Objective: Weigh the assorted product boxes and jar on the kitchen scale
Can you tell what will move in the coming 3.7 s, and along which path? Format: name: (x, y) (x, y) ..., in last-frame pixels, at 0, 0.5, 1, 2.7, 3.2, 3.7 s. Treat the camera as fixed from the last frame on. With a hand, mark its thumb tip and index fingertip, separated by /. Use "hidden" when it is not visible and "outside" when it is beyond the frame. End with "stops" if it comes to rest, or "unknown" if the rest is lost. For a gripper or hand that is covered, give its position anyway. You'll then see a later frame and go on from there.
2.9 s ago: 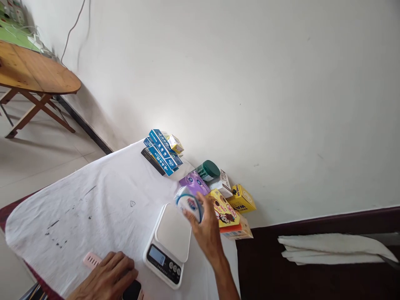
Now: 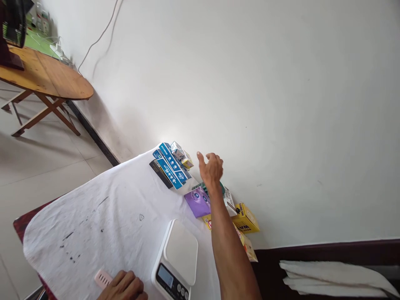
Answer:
purple cartoon pack: (198, 201) (200, 201) (208, 217) (152, 167) (155, 169) (155, 169)
yellow chocolate snack box: (208, 222) (208, 222) (208, 222) (208, 222) (208, 222) (219, 223)
right hand: (199, 153)/(203, 156) (200, 204)/(207, 200) (208, 220)/(215, 208) (153, 175)/(161, 163) (197, 200)/(208, 191) (221, 223)/(224, 217)

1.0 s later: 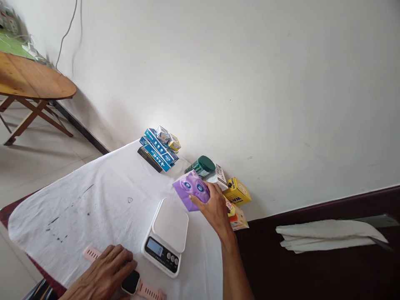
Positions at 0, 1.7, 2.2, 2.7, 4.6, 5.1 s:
purple cartoon pack: (191, 190) (138, 154) (142, 155) stops
yellow chocolate snack box: (229, 208) (229, 208) (229, 208) (208, 197) (165, 171) (165, 171)
right hand: (192, 193)/(199, 182) (140, 161)/(146, 149) (184, 179)/(193, 168) (210, 197)/(213, 191) (180, 169)/(189, 161) (195, 159)/(210, 160)

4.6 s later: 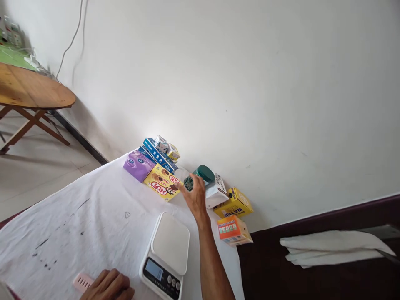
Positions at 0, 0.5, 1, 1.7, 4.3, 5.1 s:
green lidded jar: (202, 177) (198, 179) (207, 193) (189, 236) (129, 171) (129, 171)
orange cracker box: (234, 230) (234, 230) (234, 230) (234, 230) (227, 238) (183, 238)
right hand: (180, 181)/(188, 172) (194, 169)/(210, 171) (203, 189)/(223, 181) (185, 239)/(210, 210) (227, 234)/(238, 239) (184, 246)/(195, 221)

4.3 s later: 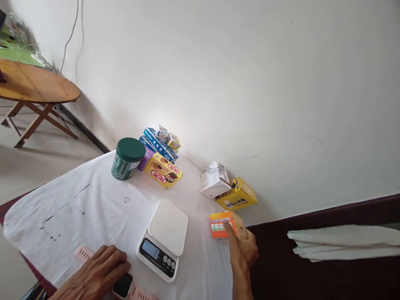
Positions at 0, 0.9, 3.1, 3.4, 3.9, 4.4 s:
orange cracker box: (226, 225) (179, 221) (149, 176) stops
white Super Meal box: (215, 181) (215, 181) (210, 192) (192, 226) (190, 226) (150, 216)
left hand: (125, 296)/(135, 272) (118, 297)/(132, 275) (120, 287)/(138, 264) (113, 295)/(131, 271) outside/(129, 280) outside/(121, 288)
right hand: (226, 220)/(238, 226) (178, 227)/(191, 206) (218, 200)/(232, 201) (203, 240)/(221, 227) (201, 248)/(225, 228) (154, 233)/(174, 211)

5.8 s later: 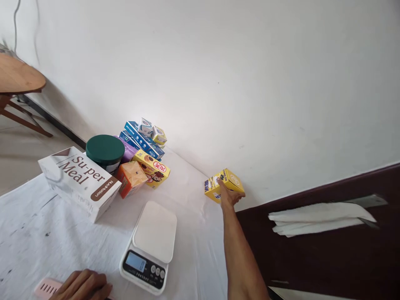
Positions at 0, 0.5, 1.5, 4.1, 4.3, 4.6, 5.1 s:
yellow COME ON water box: (224, 187) (215, 196) (169, 224) (166, 260) (169, 249) (169, 245) (175, 239)
pink smartwatch: (49, 289) (49, 289) (49, 289) outside outside outside outside
right hand: (217, 179)/(238, 189) (214, 200)/(231, 199) (174, 244)/(206, 212) (169, 274)/(212, 225) (174, 253)/(205, 224) (172, 259)/(211, 220) (171, 259)/(198, 227)

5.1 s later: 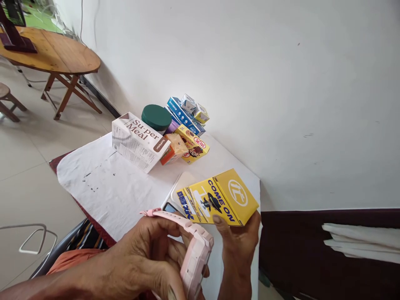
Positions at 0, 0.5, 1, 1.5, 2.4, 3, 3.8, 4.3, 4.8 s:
white Super Meal box: (140, 142) (140, 142) (140, 142) (140, 142) (134, 143) (212, 194) (213, 191) (240, 194) (274, 169)
yellow COME ON water box: (216, 198) (249, 160) (234, 151) stops
pink smartwatch: (196, 260) (203, 235) (187, 207) (170, 234) (145, 272) (175, 242) (188, 203) (201, 180) (196, 181)
left hand: outside/(196, 257) (205, 268)/(205, 235) (176, 193)/(204, 202) (139, 239)/(184, 238) (122, 238)/(173, 272) (153, 238)/(187, 239) (176, 193)/(201, 206) (189, 173)/(214, 182) (185, 173)/(205, 181)
right hand: (211, 212)/(239, 197) (246, 164)/(269, 168) (229, 148)/(248, 155) (191, 152)/(209, 140) (138, 158)/(152, 141) (217, 208)/(238, 199) (212, 221)/(247, 203) (231, 215)/(248, 208) (263, 178)/(282, 191)

